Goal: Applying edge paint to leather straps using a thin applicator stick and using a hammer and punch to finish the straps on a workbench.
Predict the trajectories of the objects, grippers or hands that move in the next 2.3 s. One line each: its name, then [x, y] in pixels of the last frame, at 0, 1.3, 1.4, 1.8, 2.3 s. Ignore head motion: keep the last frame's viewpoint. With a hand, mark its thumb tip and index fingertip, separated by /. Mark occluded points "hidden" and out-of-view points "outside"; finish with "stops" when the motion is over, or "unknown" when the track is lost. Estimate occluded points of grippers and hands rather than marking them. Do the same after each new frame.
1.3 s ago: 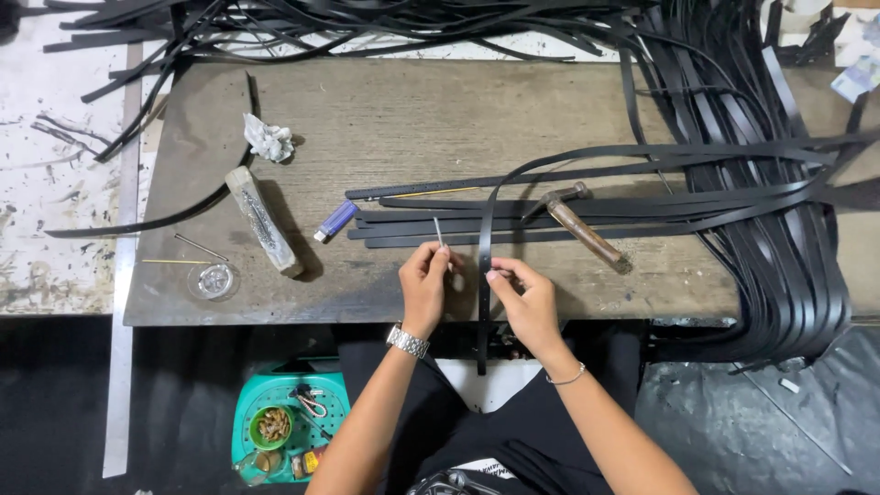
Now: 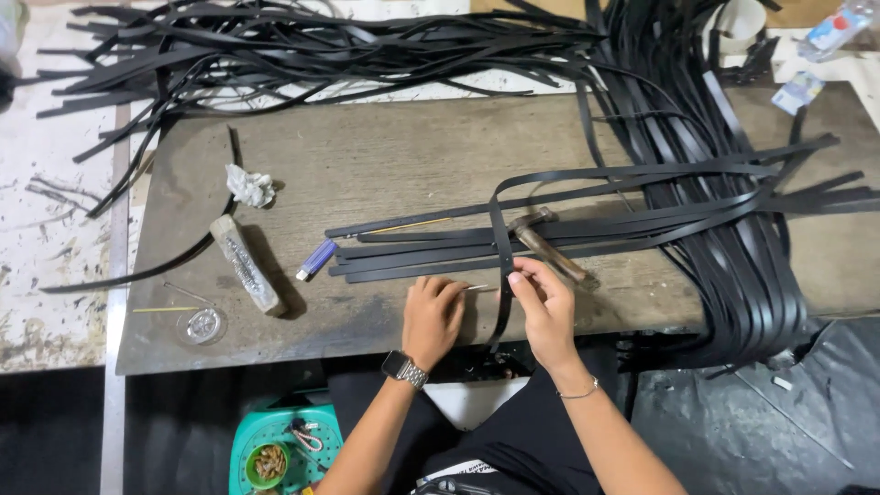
black leather strap: [591, 173] [455, 49] outside hidden hidden
left hand: [460, 297]/[466, 288] outside outside [382, 156]/[389, 157] [459, 276]/[459, 247]
right hand: [514, 272]/[507, 262] [677, 49]/[669, 74] outside [553, 163]/[553, 152] [582, 272]/[584, 256]

